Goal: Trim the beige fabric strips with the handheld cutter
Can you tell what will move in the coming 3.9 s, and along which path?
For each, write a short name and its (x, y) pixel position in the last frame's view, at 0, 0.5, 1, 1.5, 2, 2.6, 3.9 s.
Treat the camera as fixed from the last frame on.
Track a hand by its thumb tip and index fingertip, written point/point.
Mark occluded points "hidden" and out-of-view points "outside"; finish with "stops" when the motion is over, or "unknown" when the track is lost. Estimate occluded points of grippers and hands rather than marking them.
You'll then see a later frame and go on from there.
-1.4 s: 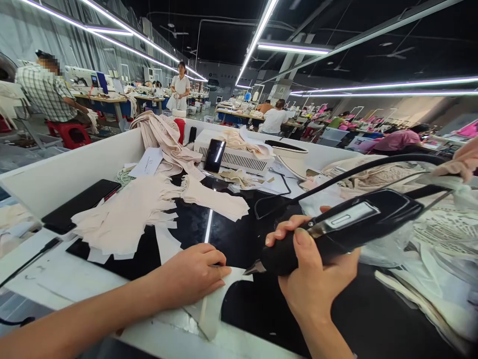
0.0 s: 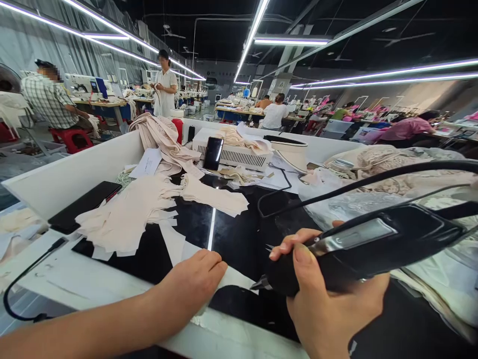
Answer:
black handheld cutter: (362, 247) (366, 256) (346, 234) (305, 221) (296, 213) (286, 210) (334, 228)
beige fabric piece: (205, 267) (204, 266) (202, 259) (200, 258) (198, 255) (199, 254) (220, 279)
left hand: (201, 277)/(218, 281) (215, 282)/(218, 283) (235, 326)/(230, 278) (235, 325)/(232, 279) (228, 326)/(229, 282) (230, 328)/(231, 282) (212, 282)/(204, 284)
right hand: (287, 235)/(334, 231) (288, 241)/(335, 237) (284, 224)/(319, 221) (262, 213)/(284, 219) (253, 208)/(276, 212) (248, 207)/(269, 209) (281, 221)/(301, 214)

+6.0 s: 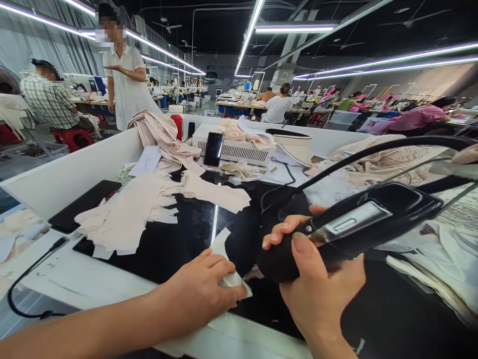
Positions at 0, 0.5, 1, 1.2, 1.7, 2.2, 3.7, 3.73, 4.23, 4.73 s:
black handheld cutter: (347, 231) (323, 223) (335, 230) (336, 231) (341, 235) (338, 233) (313, 218) (313, 218) (314, 217) (296, 203)
beige fabric piece: (226, 269) (227, 270) (225, 282) (223, 284) (226, 282) (226, 279) (218, 289) (218, 289) (220, 290) (222, 291)
left hand: (234, 295)/(245, 291) (236, 296)/(246, 291) (228, 281)/(229, 277) (223, 270)/(225, 269) (223, 291)/(227, 273) (224, 311)/(232, 280) (220, 262)/(223, 258) (219, 262)/(222, 259) (215, 274)/(221, 266) (216, 275)/(225, 267)
right hand: (287, 222)/(311, 210) (276, 214)/(296, 206) (277, 226)/(298, 213) (276, 227)/(298, 213) (276, 229)/(301, 215) (274, 225)/(300, 213) (261, 211)/(288, 203) (262, 212)/(288, 203) (260, 210)/(289, 202) (252, 199)/(278, 193)

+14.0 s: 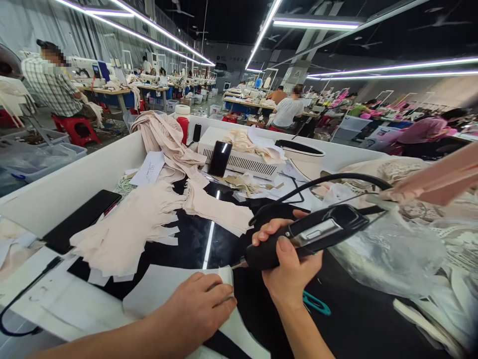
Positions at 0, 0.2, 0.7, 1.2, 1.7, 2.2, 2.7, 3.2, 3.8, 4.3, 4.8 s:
black handheld cutter: (310, 236) (303, 236) (299, 238) (297, 238) (297, 236) (300, 236) (301, 237) (297, 237) (307, 238) (367, 283) (355, 286)
beige fabric piece: (179, 294) (177, 291) (174, 290) (173, 290) (174, 290) (175, 290) (176, 289) (176, 289) (175, 290) (172, 277) (170, 276)
left hand: (227, 301)/(234, 299) (230, 307)/(235, 298) (227, 295)/(225, 293) (231, 298)/(228, 284) (229, 296)/(226, 286) (229, 296)/(229, 285) (230, 297)/(229, 284) (228, 293)/(229, 285) (225, 288)/(223, 285) (235, 304)/(237, 297) (234, 313)/(237, 306)
right hand: (276, 230)/(294, 214) (271, 231)/(290, 216) (263, 231)/(285, 217) (262, 229)/(284, 216) (263, 229)/(285, 217) (266, 228)/(287, 216) (265, 229)/(288, 216) (261, 229)/(282, 215) (267, 230)/(292, 217) (311, 267)/(336, 248) (302, 273)/(328, 254)

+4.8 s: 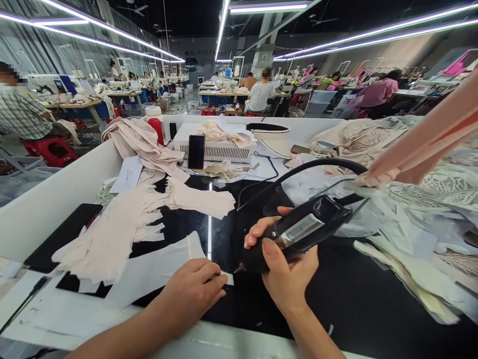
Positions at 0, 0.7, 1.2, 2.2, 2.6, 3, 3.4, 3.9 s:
black handheld cutter: (297, 231) (294, 235) (301, 245) (294, 235) (279, 233) (292, 237) (292, 245) (302, 249)
left hand: (225, 286)/(227, 280) (224, 286)/(228, 280) (224, 288)/(229, 280) (216, 288)/(220, 286) (217, 288)/(221, 284) (217, 288)/(220, 284) (216, 290)/(222, 283) (215, 290)/(219, 287)
right hand: (259, 232)/(279, 212) (256, 234)/(275, 216) (261, 243)/(277, 222) (252, 235)/(271, 215) (240, 231)/(258, 213) (252, 235)/(270, 216) (249, 243)/(266, 220) (258, 247)/(276, 224)

